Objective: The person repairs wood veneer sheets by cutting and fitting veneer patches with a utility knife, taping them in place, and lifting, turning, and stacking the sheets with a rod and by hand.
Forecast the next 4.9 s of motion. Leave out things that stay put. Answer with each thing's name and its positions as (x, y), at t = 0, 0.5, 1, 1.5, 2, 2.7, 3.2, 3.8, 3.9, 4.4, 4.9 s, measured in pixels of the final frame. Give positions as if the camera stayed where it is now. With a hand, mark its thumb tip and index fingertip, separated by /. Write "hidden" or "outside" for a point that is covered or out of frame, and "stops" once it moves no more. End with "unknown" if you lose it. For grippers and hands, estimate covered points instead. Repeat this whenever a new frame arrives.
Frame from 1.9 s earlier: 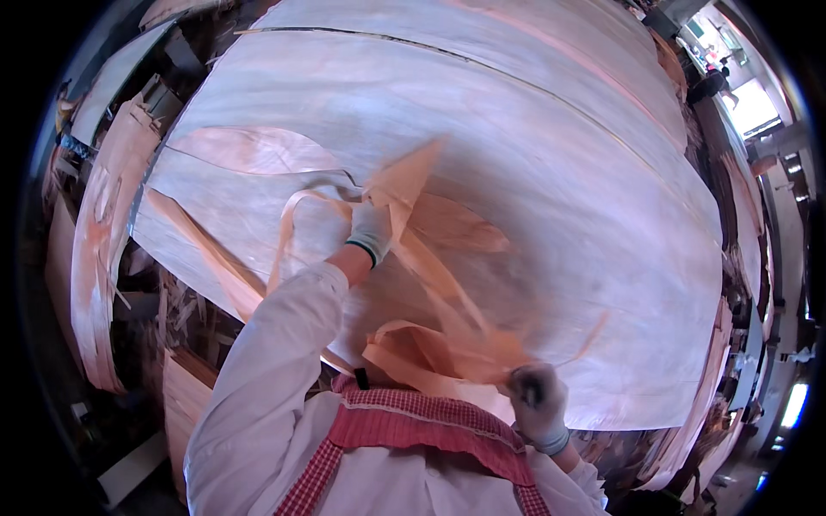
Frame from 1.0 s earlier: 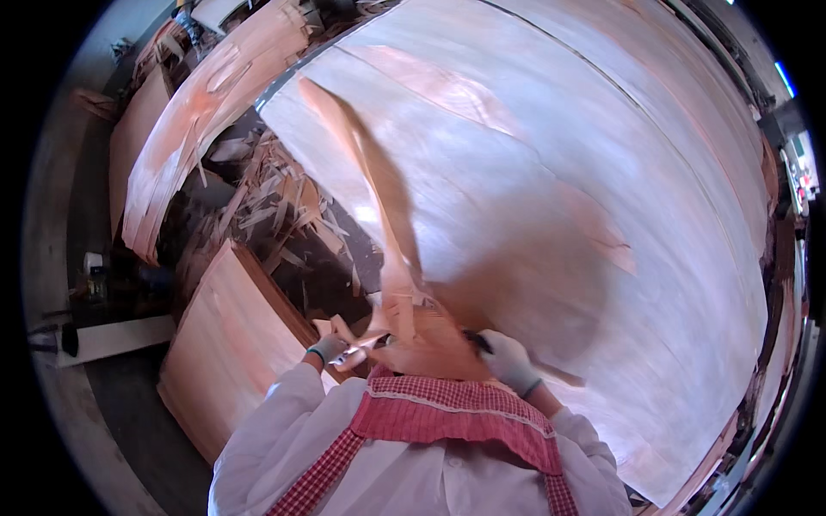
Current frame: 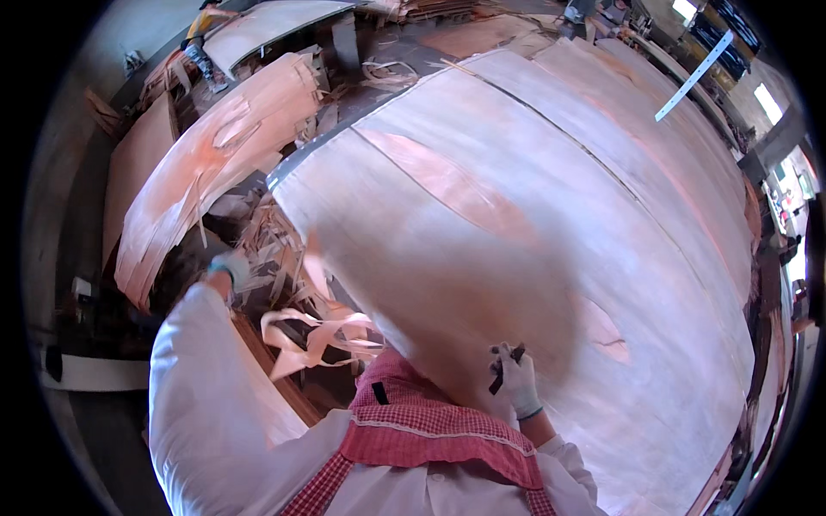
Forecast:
black utility knife: (505, 370) (457, 427) (505, 262) (561, 222) (691, 336) (799, 217) (474, 310) (464, 290) (463, 290) (498, 258) (485, 219)
strip of white paper tape: (693, 77) (693, 77) (463, 164) (564, 86) (736, 209) (741, 136) (443, 264) (444, 252) (445, 252) (470, 229) (452, 242)
left hand: (227, 262)/(226, 254) (422, 148)/(413, 132) (449, 239)/(457, 245) (418, 142)/(415, 116) (718, 223)/(721, 220) (752, 203)/(721, 169) (421, 215)/(417, 208) (425, 183)/(424, 177) (425, 183)/(424, 177) (413, 203)/(408, 178) (434, 201)/(446, 180)
right hand: (497, 343)/(486, 350) (446, 405)/(439, 405) (494, 224)/(481, 234) (574, 149)/(564, 157) (719, 287)/(708, 284) (699, 174)/(712, 138) (453, 280)/(452, 285) (446, 255)/(447, 261) (447, 256)/(447, 263) (474, 233)/(476, 239) (463, 186)/(464, 193)

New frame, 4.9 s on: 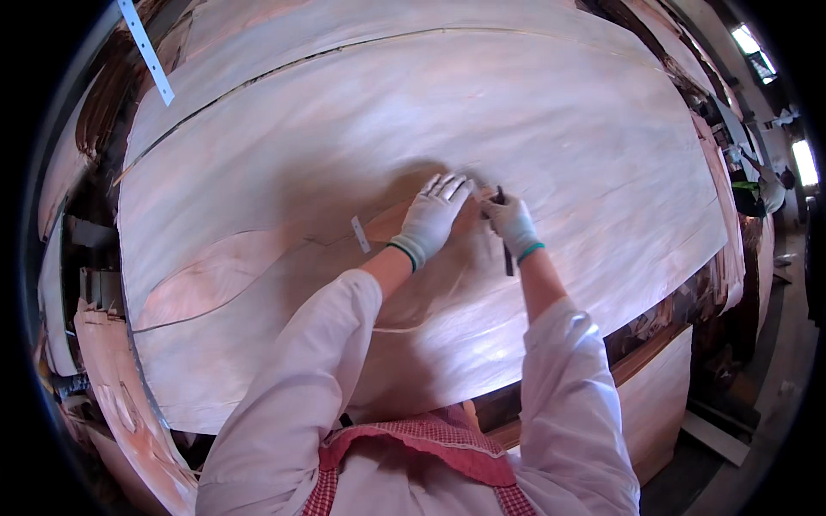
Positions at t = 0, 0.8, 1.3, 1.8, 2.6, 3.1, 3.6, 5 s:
black utility knife: (505, 232) (511, 195) (696, 274) (604, 379) (325, 290) (250, 242) (269, 193) (425, 347)
strip of white paper tape: (471, 252) (488, 253) (643, 330) (580, 372) (338, 286) (245, 241) (262, 169) (440, 296)
large patched veneer sheet: (381, 206) (381, 206) (381, 206) (381, 206) (317, 191) (252, 170) (525, 229) (525, 229)
left hand: (457, 213)/(469, 194) (456, 222)/(459, 198) (583, 278)/(590, 266) (351, 314)/(355, 313) (248, 199)/(247, 202) (247, 197)/(247, 200) (254, 175)/(254, 157) (475, 229)/(487, 206)
right hand: (484, 200)/(486, 207) (502, 202)/(509, 205) (678, 274)/(678, 267) (596, 372)/(598, 369) (320, 282)/(322, 281) (244, 239)/(250, 239) (262, 172)/(265, 177) (440, 308)/(442, 309)

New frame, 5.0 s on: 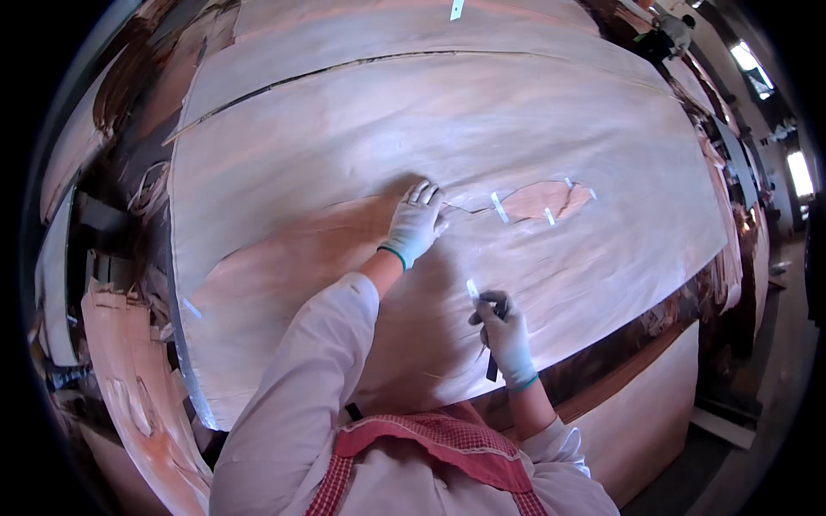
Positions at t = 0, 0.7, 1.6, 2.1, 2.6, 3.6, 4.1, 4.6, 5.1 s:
black utility knife: (496, 338) (475, 269) (530, 249) (514, 248) (501, 282) (318, 297) (364, 252) (402, 262) (437, 249)
strip of white paper tape: (474, 292) (449, 220) (502, 218) (486, 215) (493, 238) (278, 257) (331, 220) hidden hidden
left hand: (444, 222)/(443, 197) (442, 214)/(443, 200) (462, 218)/(456, 193) (471, 220)/(478, 197) (474, 231)/(483, 220) (258, 233)/(252, 228) (306, 234)/(300, 214) (377, 277)/(384, 254) (345, 263)/(348, 240)
right hand: (483, 300)/(481, 300) (456, 232)/(456, 244) (507, 224)/(506, 228) (492, 214)/(490, 224) (497, 242)/(495, 249) (293, 271)/(297, 277) (340, 226)/(348, 232) (391, 259)/(398, 258) (414, 257)/(417, 254)

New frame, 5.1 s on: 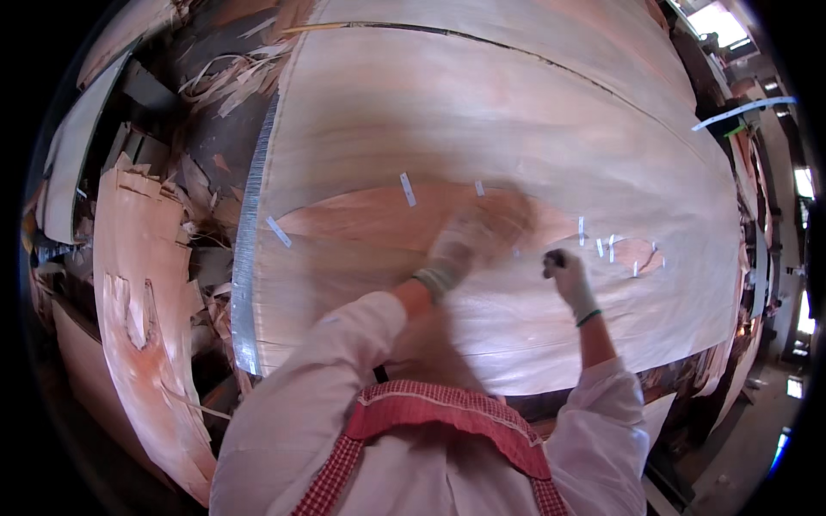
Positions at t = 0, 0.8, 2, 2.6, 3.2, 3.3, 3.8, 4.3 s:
black utility knife: (556, 259) (468, 293) (593, 324) (397, 71) (475, 140) (482, 169) (494, 247) (428, 392)
left hand: (470, 243)/(476, 221) (354, 254)/(358, 235) unknown
right hand: (534, 258)/(535, 255) (465, 294)/(469, 297) (598, 247)/(613, 220) outside (486, 54)/(508, 70) (488, 74)/(505, 86) (571, 346)/(581, 326) (474, 478)/(478, 463)

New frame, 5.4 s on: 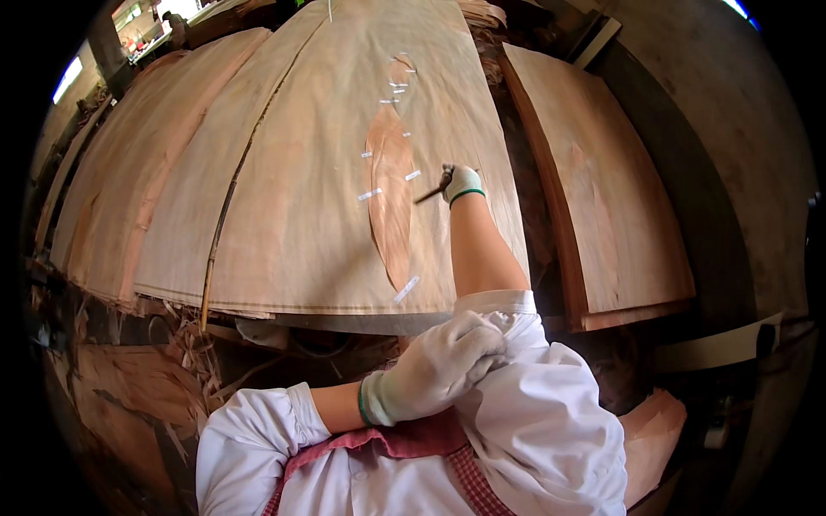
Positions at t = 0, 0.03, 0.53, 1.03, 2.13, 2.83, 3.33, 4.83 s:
black utility knife: (432, 192) (429, 185) (312, 205) (179, 461) (139, 461) (217, 419) (291, 305) (445, 281)
large patched veneer sheet: (361, 148) (361, 148) (361, 148) (361, 148) (361, 148) (361, 148) (361, 148) (320, 120)
long thin wooden rod: (248, 142) (248, 142) (248, 142) (248, 142) (248, 142) (248, 142) (228, 160) (321, 177)
left hand: (488, 357)/(502, 348) (488, 352)/(502, 343) (232, 139)/(235, 141) (144, 206)/(143, 205) (131, 201)/(133, 202) (68, 229)/(72, 222) (222, 320)/(216, 325) (354, 325)/(356, 334)
right hand: (445, 165)/(439, 164) (445, 161)/(439, 159) (263, 159)/(264, 158) (171, 458)/(150, 449) (141, 474)/(125, 451) (211, 449)/(201, 426) (261, 282)/(260, 283) (429, 242)/(427, 244)

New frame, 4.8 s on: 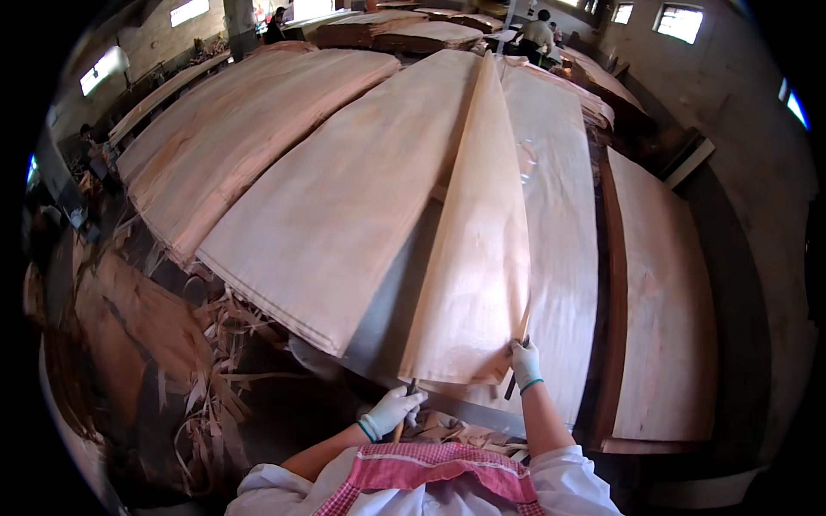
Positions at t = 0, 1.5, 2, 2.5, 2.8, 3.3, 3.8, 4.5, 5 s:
black utility knife: (512, 381) (700, 420) (738, 400) (745, 404) (747, 411) (742, 408) hidden hidden (702, 423)
large patched veneer sheet: (497, 226) (693, 325) (737, 342) (742, 362) (751, 374) (745, 363) (715, 373) (684, 393) (705, 402)
long thin wooden rod: (436, 245) (679, 423) (709, 433) (723, 436) (724, 444) (719, 449) (713, 452) (699, 461) (683, 465)
left hand: (421, 396)/(420, 404) (554, 434)/(563, 424) (589, 405)/(586, 403) (617, 400)/(608, 399) (641, 414)/(636, 414) (654, 416)/(650, 416) (651, 422)/(648, 422) (616, 434)/(614, 438) (618, 437)/(617, 438)
right hand: (511, 341)/(509, 343) (714, 390)/(710, 392) (735, 397)/(733, 402) (740, 400)/(739, 404) (743, 410)/(742, 413) (740, 407)/(740, 408) (727, 410)/(728, 411) (710, 418)/(710, 416) (700, 423)/(702, 423)

